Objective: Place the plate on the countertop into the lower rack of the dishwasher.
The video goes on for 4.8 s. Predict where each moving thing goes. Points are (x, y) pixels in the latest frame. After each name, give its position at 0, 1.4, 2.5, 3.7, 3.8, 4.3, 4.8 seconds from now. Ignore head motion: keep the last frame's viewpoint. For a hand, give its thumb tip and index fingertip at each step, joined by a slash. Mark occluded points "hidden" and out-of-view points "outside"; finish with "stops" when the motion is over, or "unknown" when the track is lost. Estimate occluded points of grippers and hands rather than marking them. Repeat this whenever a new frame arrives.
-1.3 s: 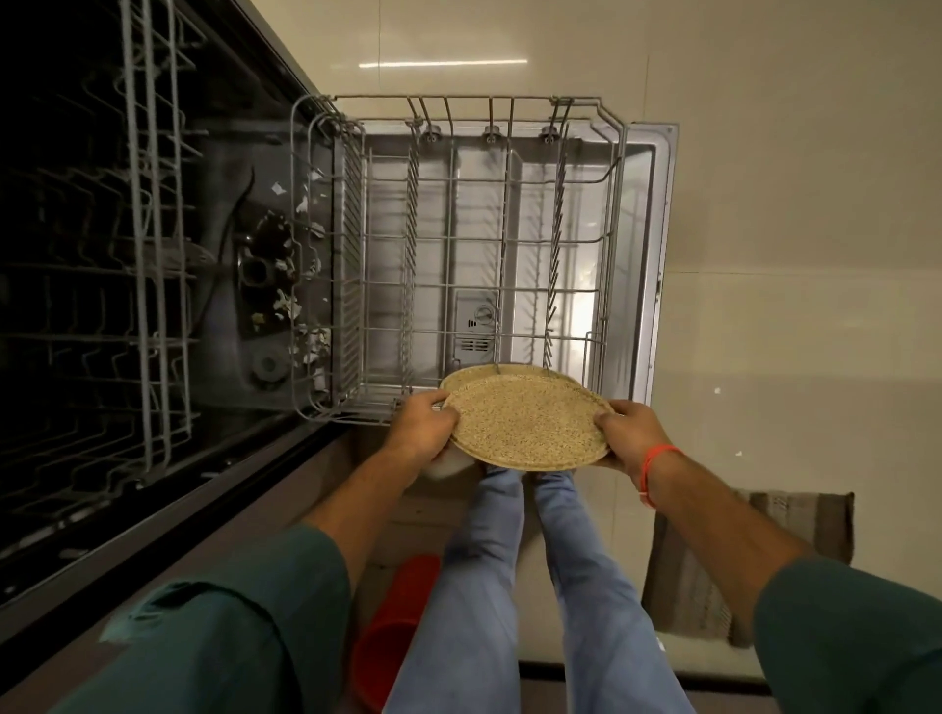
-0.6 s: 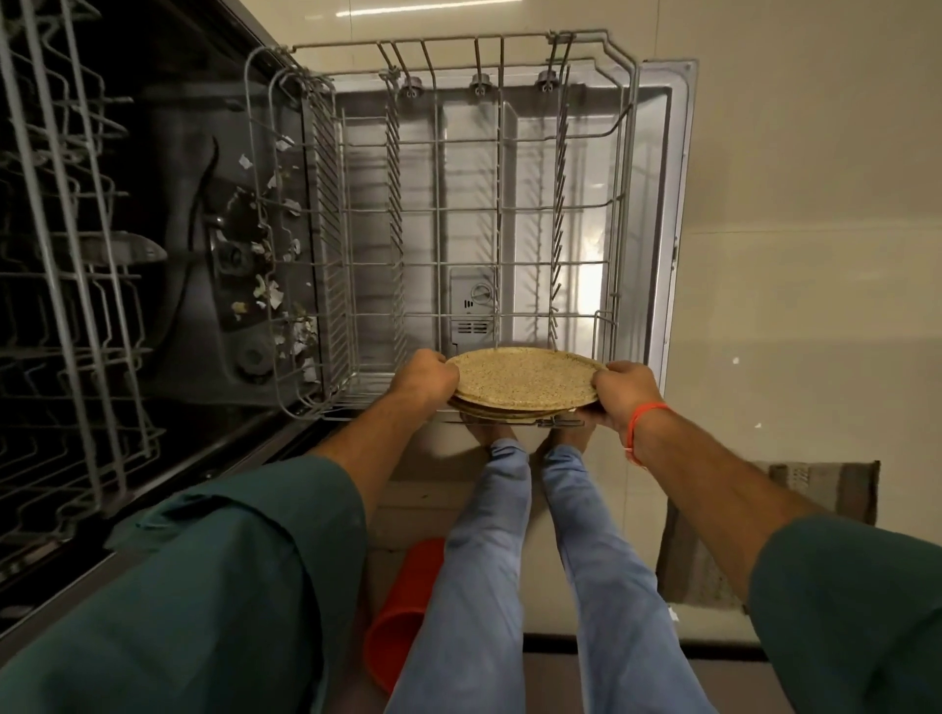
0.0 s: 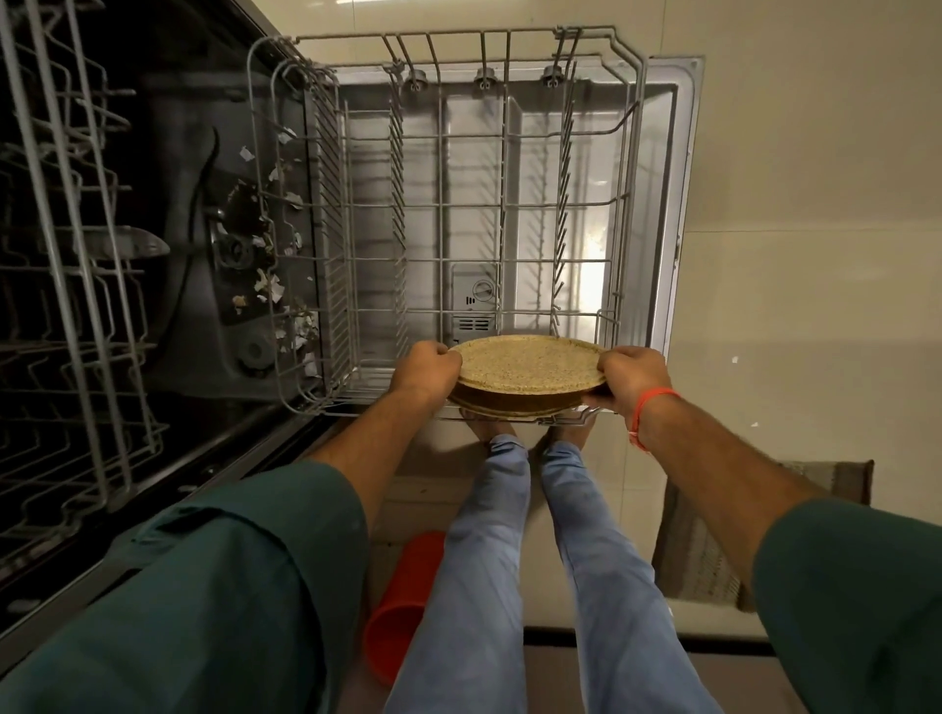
left hand: (451, 355)/(462, 365) (447, 418)/(432, 384) unknown
right hand: (604, 369)/(595, 358) (591, 399)/(591, 375) unknown

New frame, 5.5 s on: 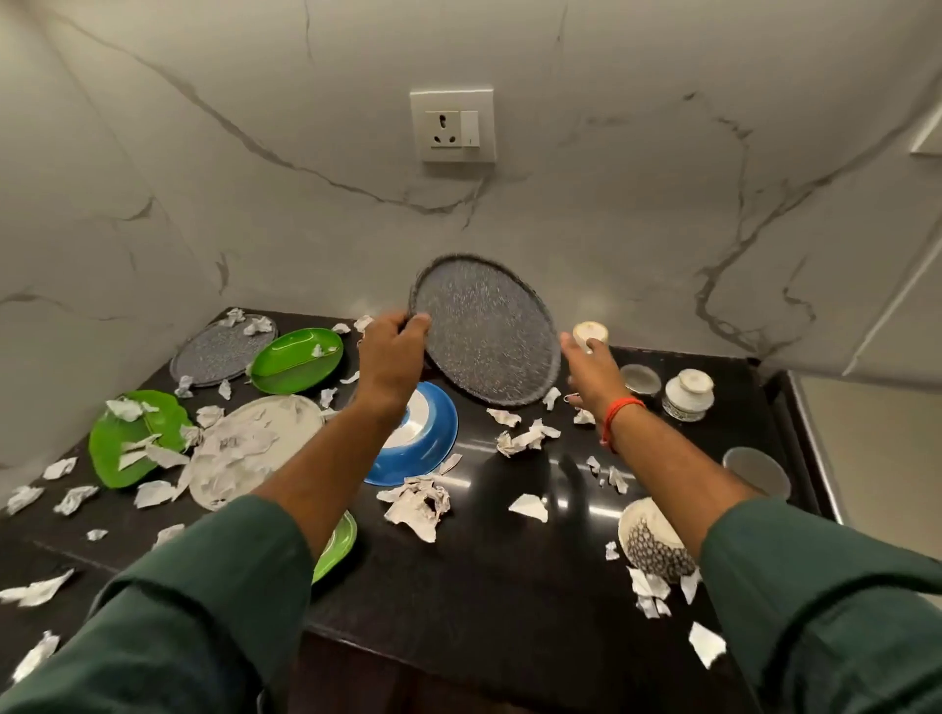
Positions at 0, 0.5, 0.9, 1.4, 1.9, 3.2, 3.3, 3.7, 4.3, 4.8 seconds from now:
gray speckled plate: (484, 330) (527, 493) (744, 687) outside outside outside outside outside outside outside
left hand: (425, 312)/(431, 341) (420, 418)/(455, 447) (601, 542)/(655, 561) outside outside outside outside outside outside outside
right hand: (560, 330)/(574, 337) (642, 474)/(598, 474) outside unknown

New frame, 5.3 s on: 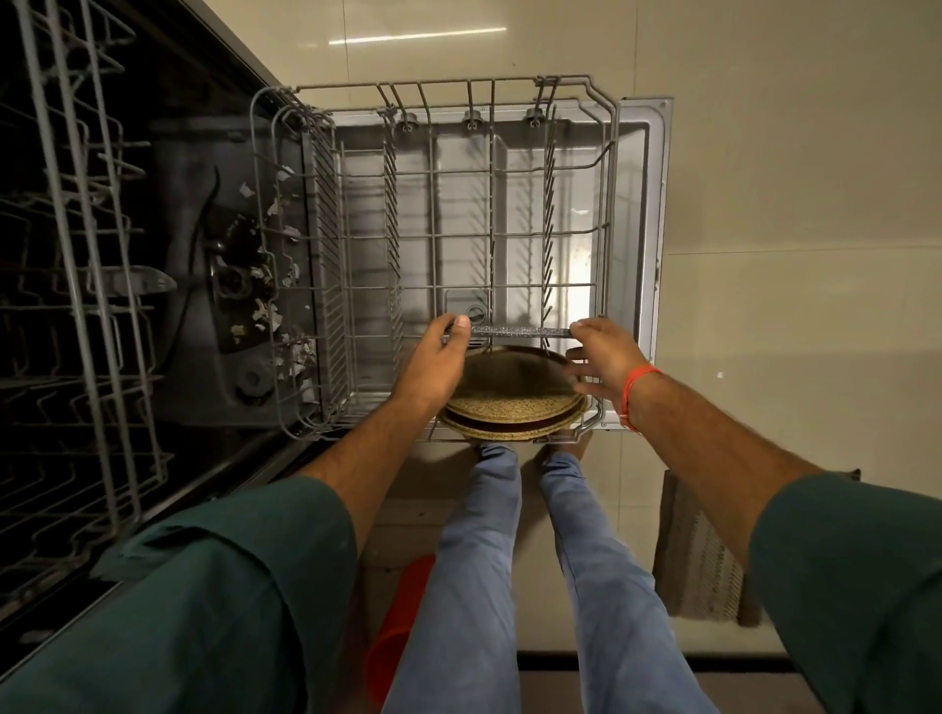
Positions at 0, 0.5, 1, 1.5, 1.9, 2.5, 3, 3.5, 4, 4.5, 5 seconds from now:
gray speckled plate: (515, 331) (495, 356) (530, 313) (527, 370) (527, 360) (520, 357) (514, 363) (513, 364) (512, 353) (513, 352) (521, 336)
left hand: (469, 312)/(463, 315) (456, 339)/(446, 347) (507, 341)/(535, 280) (526, 394)/(570, 362) (522, 395)/(560, 352) (486, 389)/(501, 338) (465, 397)/(453, 343) (461, 406)/(445, 353) (464, 384)/(466, 349) (456, 363)/(461, 334) (467, 348)/(470, 322)
right hand: (574, 327)/(569, 327) (563, 371)/(553, 383) (579, 266)/(544, 304) (572, 371)/(565, 375) (572, 366)/(566, 373) (569, 366)/(579, 351) (576, 364)/(572, 361) (565, 380)/(572, 373) (553, 396)/(553, 355) (560, 363)/(565, 340) (567, 353)/(572, 330)

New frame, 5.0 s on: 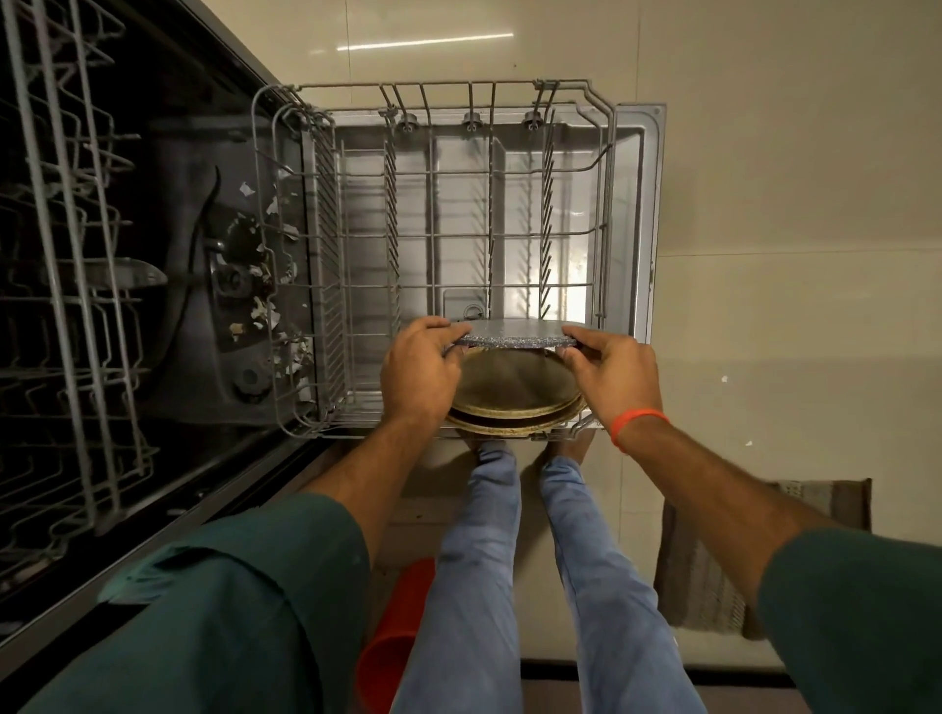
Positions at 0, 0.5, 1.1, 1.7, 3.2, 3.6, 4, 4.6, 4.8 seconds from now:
left hand: (459, 344)/(462, 318) (465, 357)/(462, 317) (471, 391)/(435, 326) outside unknown
right hand: (560, 350)/(565, 327) (554, 359)/(560, 324) (572, 381)/(601, 302) outside/(398, 519) unknown

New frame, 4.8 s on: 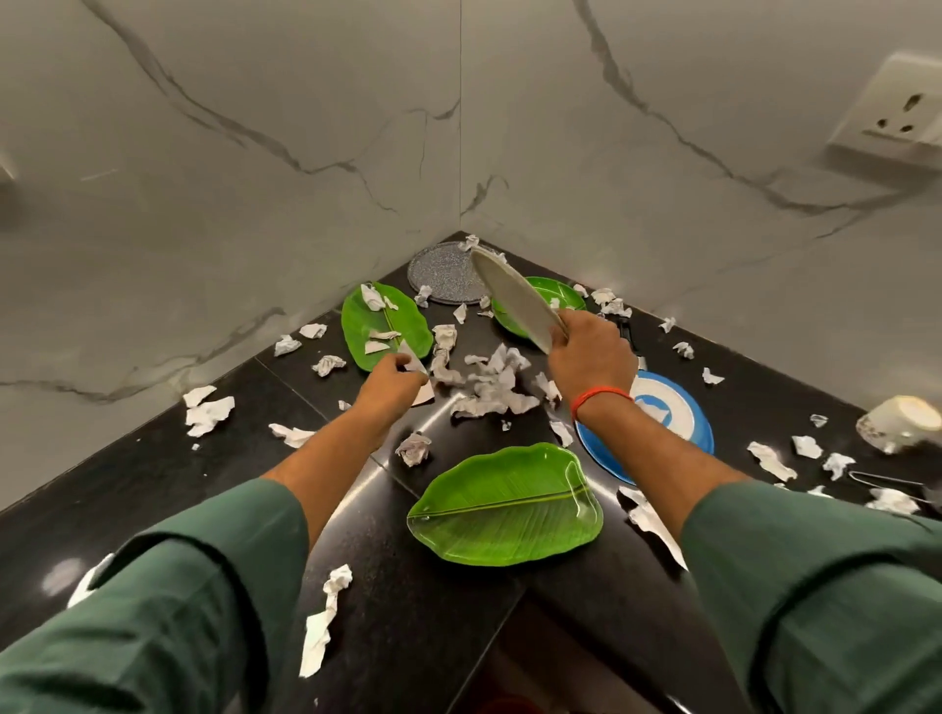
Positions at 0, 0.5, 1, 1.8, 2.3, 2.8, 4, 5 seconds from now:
off-white round plate: (518, 299) (608, 349) outside hidden hidden hidden outside outside
left hand: (424, 380)/(411, 362) (513, 330)/(508, 338) (853, 536)/(852, 539) outside unknown
right hand: (557, 325)/(550, 319) (655, 387)/(652, 379) outside unknown

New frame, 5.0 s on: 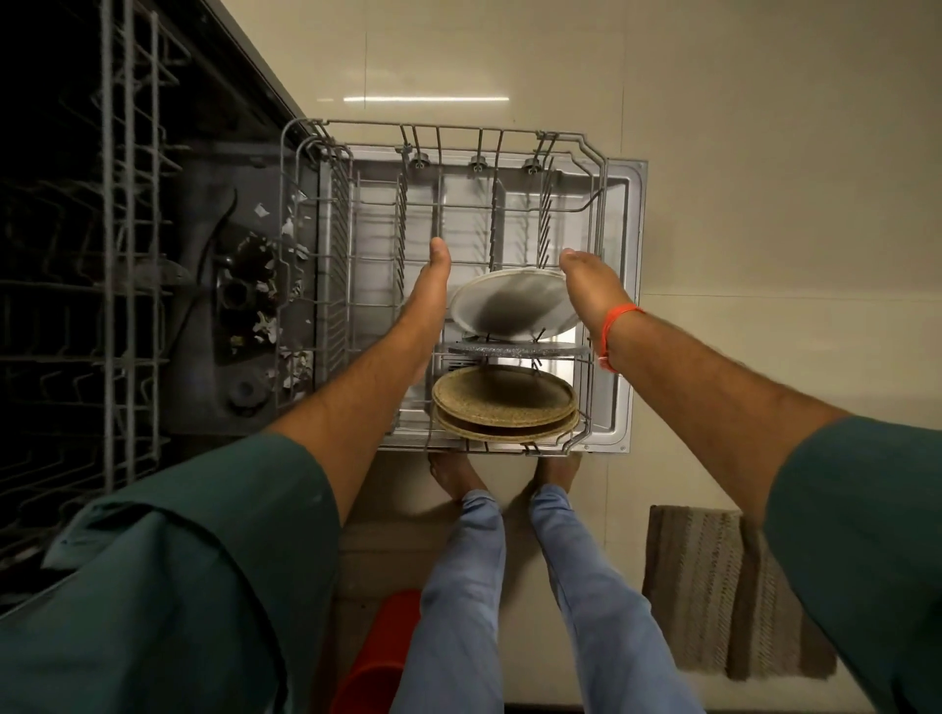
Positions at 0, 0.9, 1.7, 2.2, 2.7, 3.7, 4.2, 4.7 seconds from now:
right hand: (563, 251)/(562, 255) (425, 247)/(415, 252) unknown

